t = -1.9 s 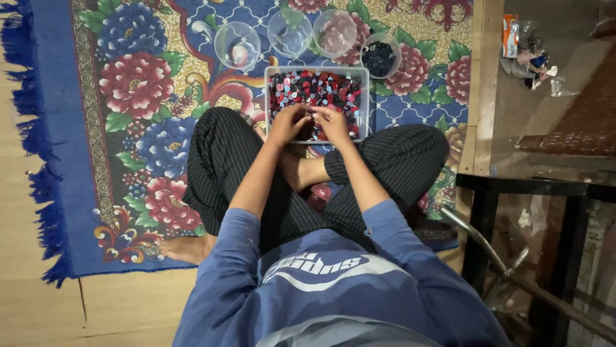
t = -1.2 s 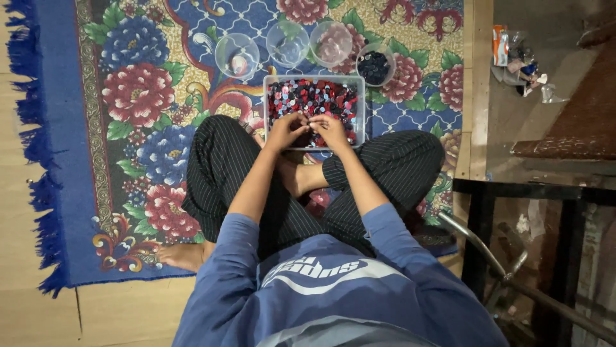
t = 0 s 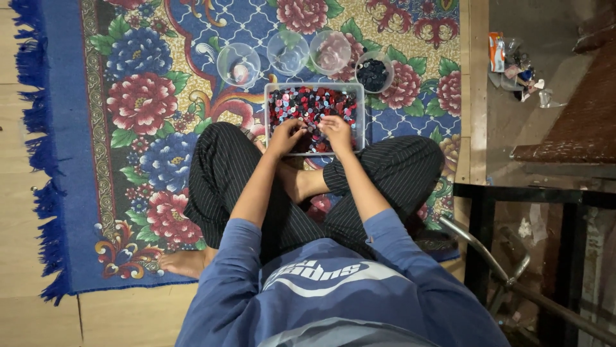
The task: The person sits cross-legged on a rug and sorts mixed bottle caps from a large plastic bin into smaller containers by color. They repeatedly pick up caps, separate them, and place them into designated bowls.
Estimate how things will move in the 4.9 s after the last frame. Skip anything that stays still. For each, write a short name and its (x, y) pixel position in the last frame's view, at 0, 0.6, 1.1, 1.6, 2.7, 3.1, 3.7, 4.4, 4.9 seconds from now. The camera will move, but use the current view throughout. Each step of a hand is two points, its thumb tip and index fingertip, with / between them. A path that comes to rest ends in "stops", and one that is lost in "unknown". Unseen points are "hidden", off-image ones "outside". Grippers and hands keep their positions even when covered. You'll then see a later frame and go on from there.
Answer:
small dark button: hidden hidden (305, 133) (311, 130) (374, 77) hidden hidden hidden hidden
left hand: (306, 131)/(307, 125) (307, 131)/(304, 127) (307, 136)/(304, 130) (307, 134)/(302, 130) (306, 131)/(307, 127) (308, 132)/(308, 127) (298, 125)/(295, 112) (307, 150)/(298, 119) (303, 136)/(301, 117)
right hand: (319, 125)/(323, 116) (333, 103)/(335, 97) (307, 133)/(307, 130) (311, 129)/(311, 127) (371, 78)/(381, 70) (304, 132)/(307, 124) (313, 128)/(310, 124) (312, 140)/(311, 138) (307, 126)/(306, 122)

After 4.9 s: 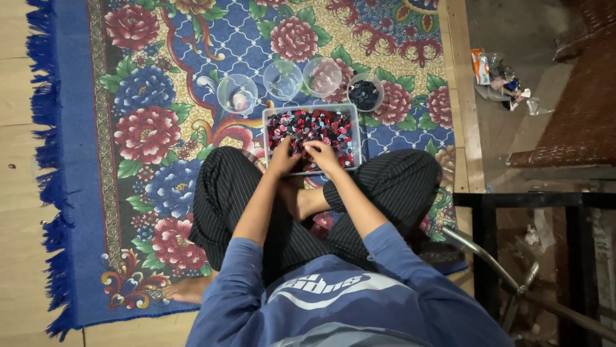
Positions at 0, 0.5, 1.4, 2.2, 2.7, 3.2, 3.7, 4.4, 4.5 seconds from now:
small dark button: hidden (310, 140) (316, 141) (317, 140) (319, 140) (343, 118) hidden hidden hidden
left hand: (302, 154)/(299, 137) (302, 144)/(296, 137) (301, 144)/(298, 137) (302, 142)/(300, 138) (305, 148)/(304, 143) (305, 150)/(306, 145) (304, 150)/(305, 146) (305, 155)/(305, 153) (304, 155)/(305, 152)
right hand: (306, 145)/(304, 141) (311, 139)/(307, 136) (321, 141)/(317, 139) (322, 141)/(318, 137) (321, 140)/(318, 136) (342, 117)/(344, 115) (363, 97)/(368, 91) (302, 152)/(303, 150) (301, 152)/(303, 151)

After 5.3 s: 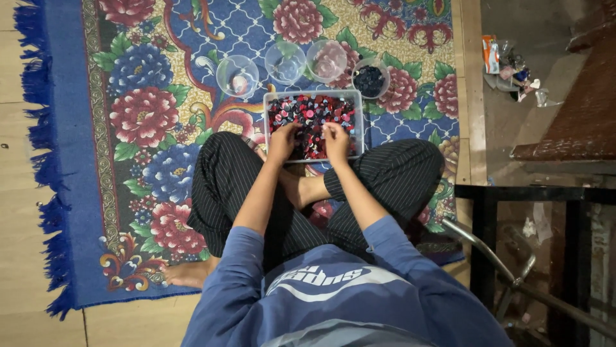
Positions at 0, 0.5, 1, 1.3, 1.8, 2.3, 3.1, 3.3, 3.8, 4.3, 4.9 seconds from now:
small dark button: (325, 126) (366, 86) hidden hidden hidden hidden hidden hidden hidden hidden hidden
small dark button: hidden hidden hidden (314, 127) (317, 126) (331, 122) hidden hidden hidden hidden hidden
small dark button: hidden hidden hidden hidden hidden hidden (303, 136) (315, 131) (320, 127) stops
left hand: (294, 132)/(302, 126) (299, 131)/(298, 122) (301, 133)/(298, 125) (302, 133)/(300, 126) (300, 132)/(298, 132) (298, 131)/(298, 127) (305, 138)/(306, 135) (299, 131)/(301, 128) (311, 143)/(310, 134) (303, 134)/(303, 131) (292, 128)/(296, 121)
right hand: (325, 126)/(324, 124) (363, 90)/(371, 81) (310, 130)/(312, 118) (312, 130)/(313, 125) (316, 128)/(317, 125) (330, 122)/(332, 119) (304, 137)/(303, 131) (316, 133)/(315, 127) (324, 129)/(323, 123) stops

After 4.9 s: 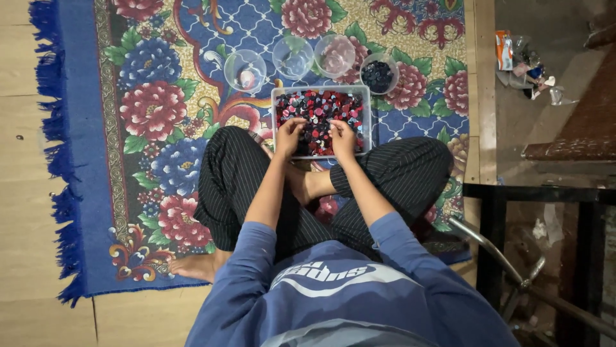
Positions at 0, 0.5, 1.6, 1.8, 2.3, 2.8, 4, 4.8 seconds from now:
small dark button: hidden hidden (313, 132) (328, 124) (330, 124) (330, 124) (374, 88) hidden
left hand: (302, 124)/(306, 117) (306, 126)/(304, 119) (316, 135)/(317, 126) (316, 138)/(315, 125) (320, 149)/(322, 144) (307, 123)/(307, 118) (309, 123)/(309, 120) (322, 133)/(321, 131)
right hand: (333, 126)/(331, 120) (332, 126)/(331, 121) (315, 135)/(316, 128) (329, 128)/(329, 122) (330, 126)/(331, 121) (330, 126)/(330, 121) (368, 93)/(372, 86) (326, 130)/(327, 128)

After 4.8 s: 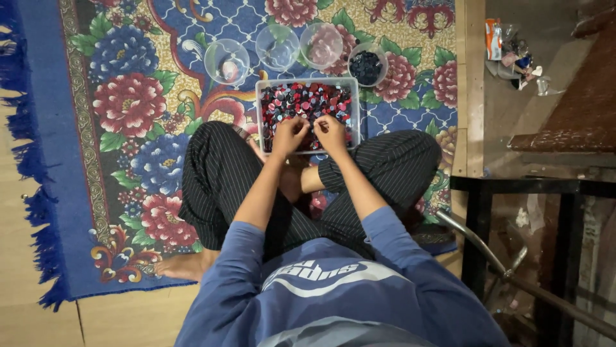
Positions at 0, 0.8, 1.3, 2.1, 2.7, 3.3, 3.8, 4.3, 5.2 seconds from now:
left hand: (311, 126)/(310, 124) (309, 125)/(310, 121) (301, 117)/(300, 112) (305, 121)/(303, 116) (310, 128)/(308, 122) (308, 126)/(307, 120) (309, 129)/(309, 124) (307, 126)/(305, 114) (301, 116)/(300, 114)
right hand: (315, 123)/(316, 121) (319, 121)/(320, 118) (321, 119)/(323, 118) (352, 84)/(359, 79) (307, 127)/(308, 123) (353, 90)/(351, 90) (306, 129)/(306, 125) (311, 127)/(312, 126) (319, 121)/(321, 121)

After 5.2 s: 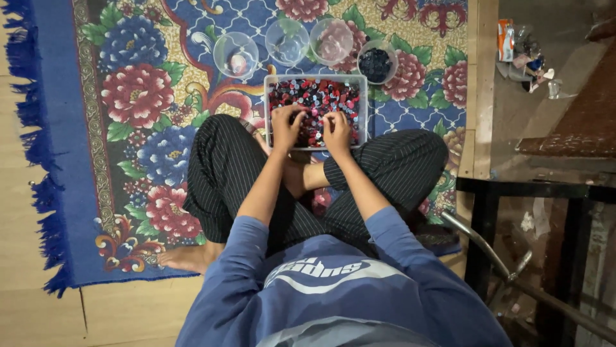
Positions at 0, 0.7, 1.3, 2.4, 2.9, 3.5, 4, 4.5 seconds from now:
left hand: (307, 111)/(307, 108) (309, 116)/(305, 107) (301, 112)/(306, 109) (309, 119)/(306, 114) (309, 122)/(304, 118) (311, 124)/(306, 119) (309, 119)/(309, 116) (315, 126)/(316, 119)
right hand: (325, 117)/(327, 116) (326, 116)/(328, 115) (329, 115)/(331, 115) (305, 121)/(309, 108) (309, 125)/(309, 117) (359, 83)/(358, 83) (305, 131)/(308, 118) (313, 130)/(313, 124)

